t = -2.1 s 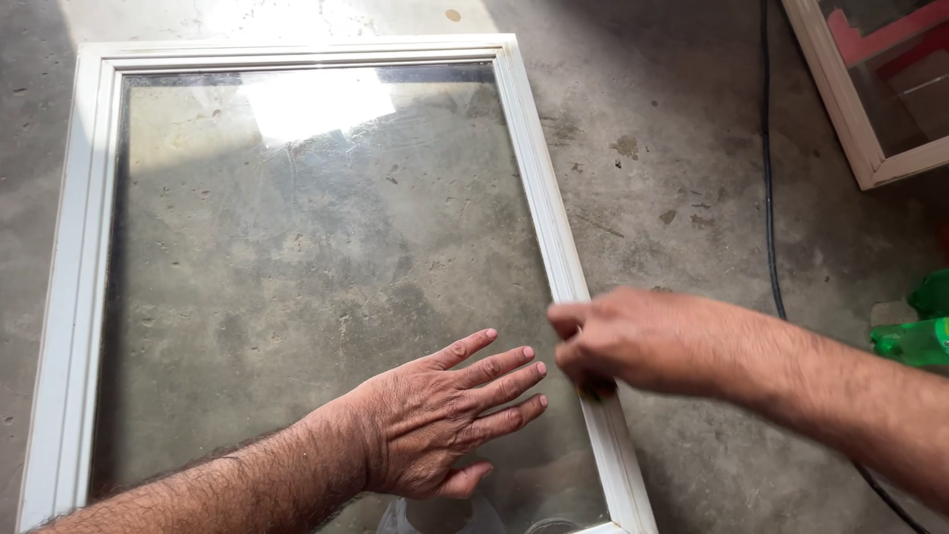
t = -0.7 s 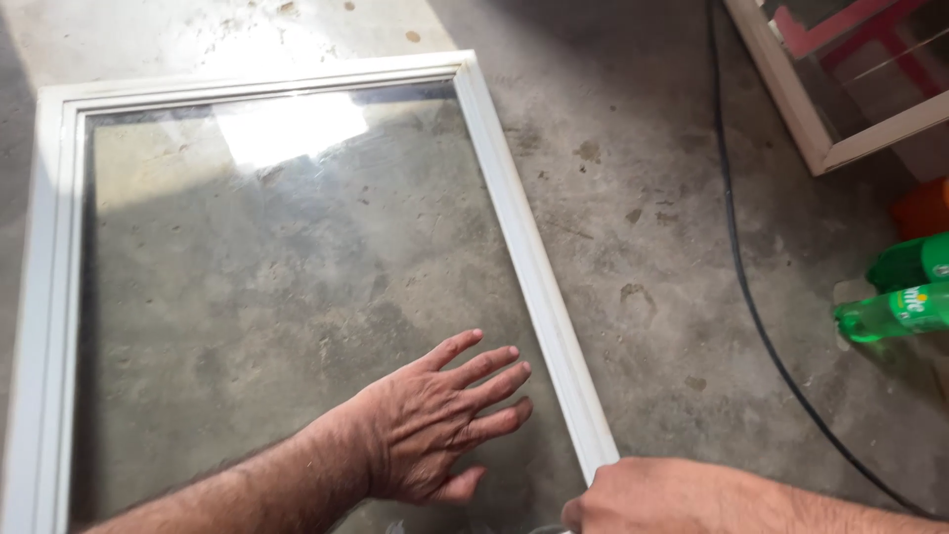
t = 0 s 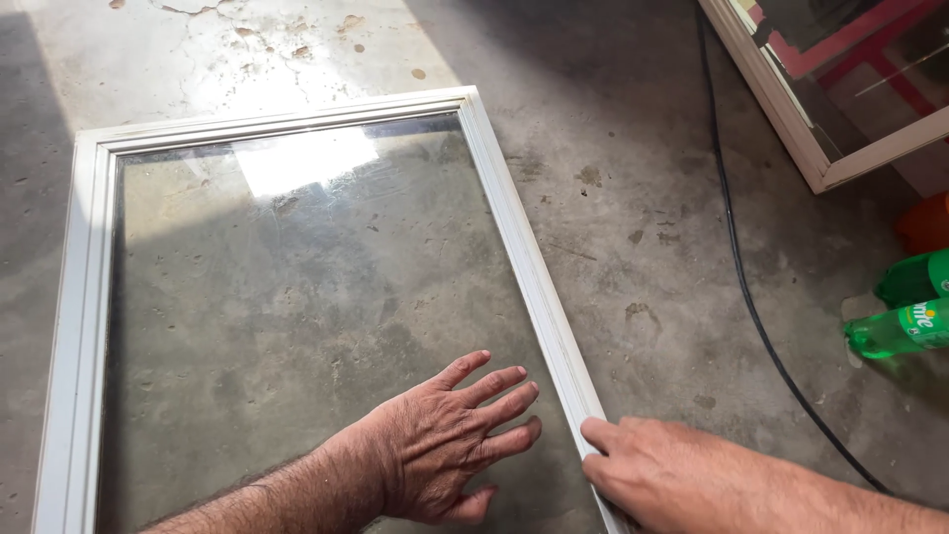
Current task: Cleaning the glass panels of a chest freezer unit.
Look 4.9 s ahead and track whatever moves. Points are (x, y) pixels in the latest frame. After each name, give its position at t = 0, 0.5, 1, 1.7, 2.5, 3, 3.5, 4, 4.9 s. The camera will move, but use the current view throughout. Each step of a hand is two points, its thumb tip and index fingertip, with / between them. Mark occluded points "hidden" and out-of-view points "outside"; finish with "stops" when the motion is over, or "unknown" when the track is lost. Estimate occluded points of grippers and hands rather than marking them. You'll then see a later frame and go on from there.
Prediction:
yellow and orange patterned cloth: hidden hidden (530, 338) (521, 307) (519, 307) (521, 308) (498, 254) (478, 207) (247, 188)
left hand: (490, 493)/(527, 425) (489, 486)/(518, 425) (504, 453)/(523, 378) (504, 453)/(522, 375) (505, 450)/(524, 372) (504, 447)/(527, 372) (507, 446)/(527, 368) (491, 374)/(503, 309) (233, 203)/(236, 175)
right hand: (625, 511)/(622, 481) (582, 397)/(581, 391) (553, 368)/(540, 343) (548, 339)/(542, 325) (544, 334)/(536, 317) (546, 336)/(539, 323) (547, 332)/(540, 317) (490, 206)/(486, 207) (270, 255)/(233, 208)

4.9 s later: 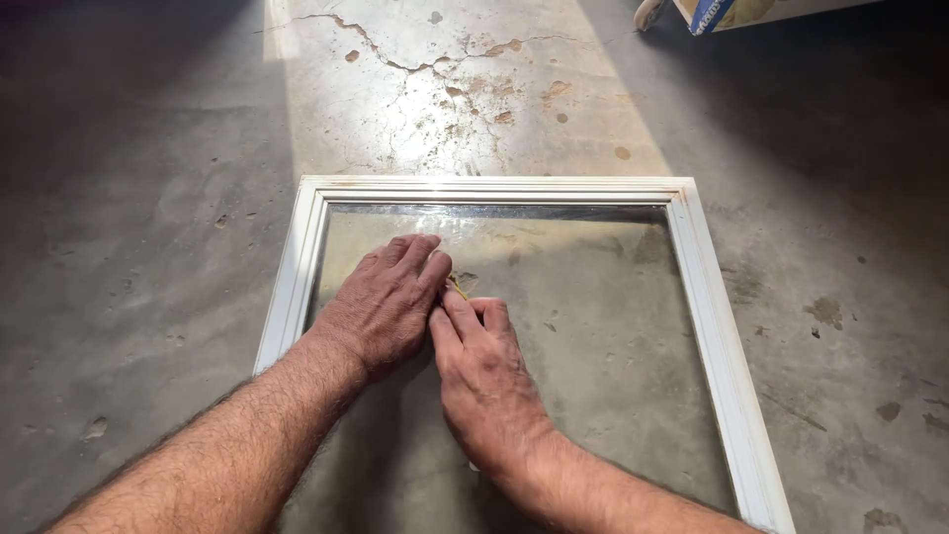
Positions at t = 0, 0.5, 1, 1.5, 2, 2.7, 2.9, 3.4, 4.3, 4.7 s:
yellow and orange patterned cloth: (454, 288) (436, 296) (419, 304) (459, 257) (452, 271) (479, 269) (464, 271) (466, 226) hidden hidden
left hand: (431, 292)/(437, 261) (418, 249)/(401, 221) (416, 242)/(400, 226) (448, 272)/(437, 263) (443, 256)/(427, 233) (442, 265)/(425, 246) (416, 273)/(414, 234) (416, 285)/(409, 239) (391, 222)/(349, 207) (386, 225)/(338, 206)
right hand: (461, 363)/(437, 307) (407, 342)/(415, 280) (387, 384)/(391, 367) (479, 246)/(489, 249) (553, 243)/(528, 251) (525, 262)/(508, 223) (506, 286)/(486, 221) (418, 331)/(468, 236) (360, 334)/(364, 265) (317, 364)/(311, 290)

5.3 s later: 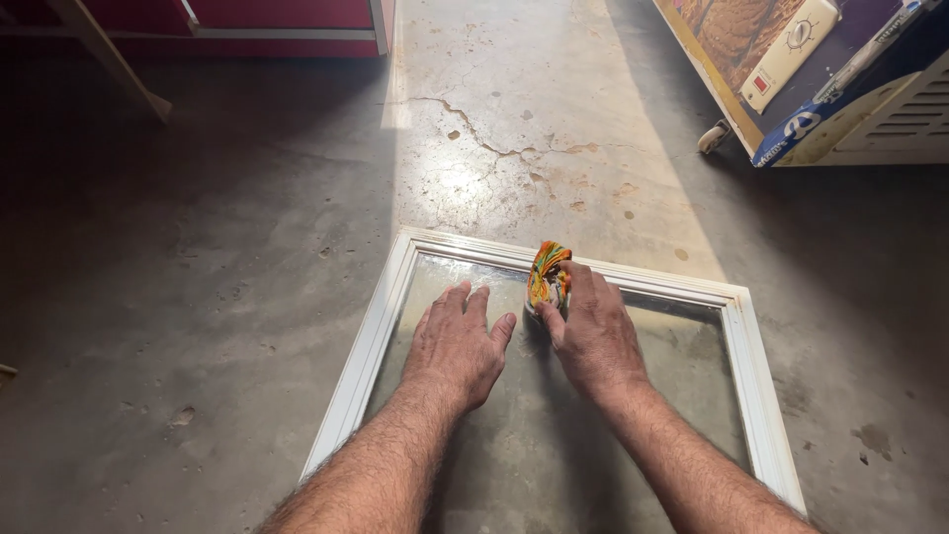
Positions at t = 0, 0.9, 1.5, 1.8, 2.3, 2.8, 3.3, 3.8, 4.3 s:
yellow and orange patterned cloth: (549, 277) (539, 299) (588, 317) (529, 387) hidden hidden hidden hidden hidden
left hand: (506, 315)/(475, 287) (503, 313)/(471, 286) (514, 320)/(469, 293) (523, 336)/(478, 308) (525, 366)/(483, 338) (551, 409)/(505, 365) (652, 447)/(606, 392) (674, 472)/(636, 413) (740, 528)/(710, 460)
right hand: (538, 311)/(563, 272) (487, 358)/(528, 286) (553, 387)/(597, 326) (453, 481)/(474, 407) outside/(429, 467) outside outside outside outside

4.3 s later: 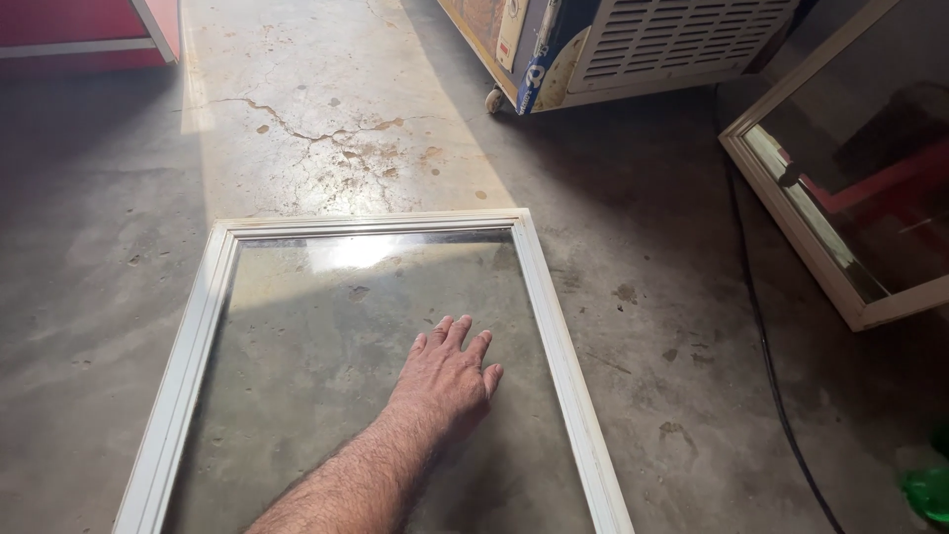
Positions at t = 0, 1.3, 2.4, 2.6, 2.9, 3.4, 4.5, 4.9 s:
white-framed glass freezer panel: (378, 389) (378, 389) (378, 389) (378, 389) (378, 389) (378, 389) (378, 389) (375, 335)
yellow and orange patterned cloth: hidden (516, 419) outside outside (527, 508) hidden (409, 242) (496, 233)
left hand: (492, 370)/(479, 335) (504, 389)/(497, 340) (538, 415)/(541, 360) (545, 415)/(548, 360) (543, 406)/(548, 355) (500, 346)/(504, 309) (398, 239)/(392, 223) (412, 229)/(391, 226)
right hand: (472, 526)/(454, 505) (523, 472)/(505, 457) outside outside outside/(550, 525) (536, 354)/(510, 337) (425, 262)/(412, 252) (503, 254)/(506, 229)

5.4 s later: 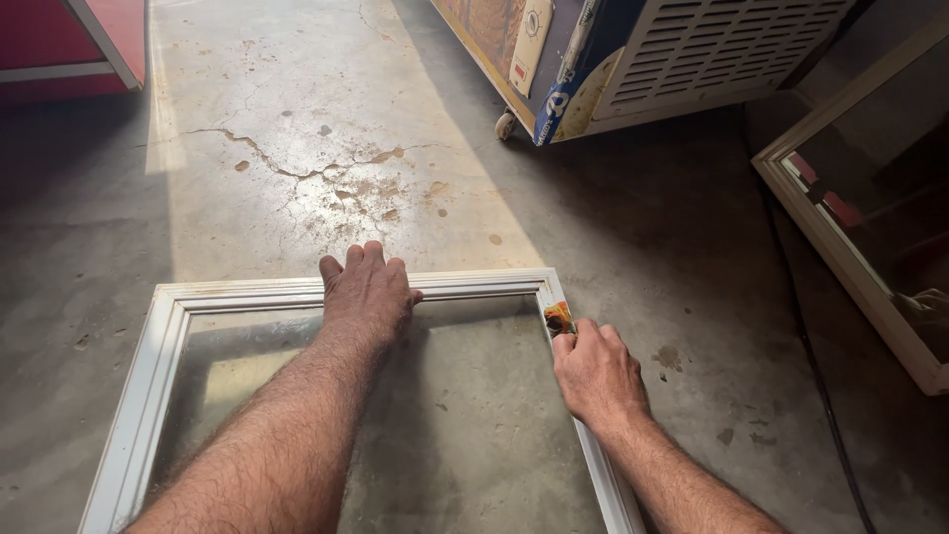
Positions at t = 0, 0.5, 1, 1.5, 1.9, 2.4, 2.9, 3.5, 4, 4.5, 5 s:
white-framed glass freezer panel: (371, 430) (383, 435) (396, 415) (398, 387) (447, 348) (699, 208) (828, 115) (779, 42) outside outside (689, 62)
yellow and orange patterned cloth: (559, 319) hidden hidden hidden (886, 237) hidden hidden hidden hidden hidden hidden
left hand: (419, 297)/(395, 281) (440, 284)/(391, 272) (433, 257)/(408, 249) (458, 171)/(420, 242) outside/(495, 32) unknown
right hand: (569, 336)/(583, 336) (488, 304)/(503, 252) (446, 264)/(468, 252) (450, 220)/(510, 215) outside/(681, 93) unknown

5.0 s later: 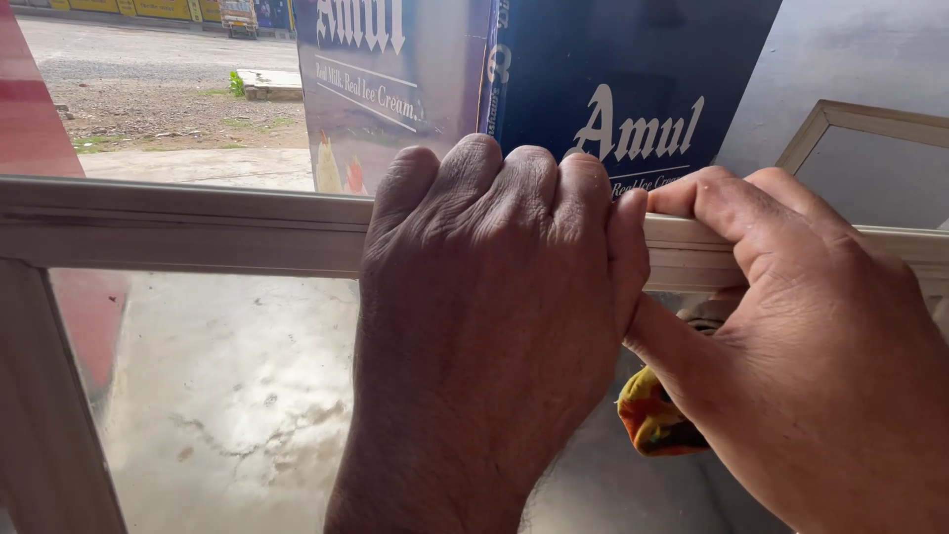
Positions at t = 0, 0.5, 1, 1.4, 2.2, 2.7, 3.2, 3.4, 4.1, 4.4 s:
white-framed glass freezer panel: (489, 430) (472, 371) (454, 296) (574, 69) outside outside outside outside outside outside
yellow and orange patterned cloth: (660, 414) (633, 384) (598, 287) (703, 60) outside outside outside outside hidden hidden
left hand: (636, 198)/(567, 241) (589, 200)/(542, 237) (533, 227)/(520, 235) (604, 59)/(608, 58) outside outside outside outside outside outside
right hand: (596, 308)/(646, 234) (576, 252)/(603, 236) (559, 242)/(593, 242) (625, 51)/(674, 63) outside outside outside outside outside outside

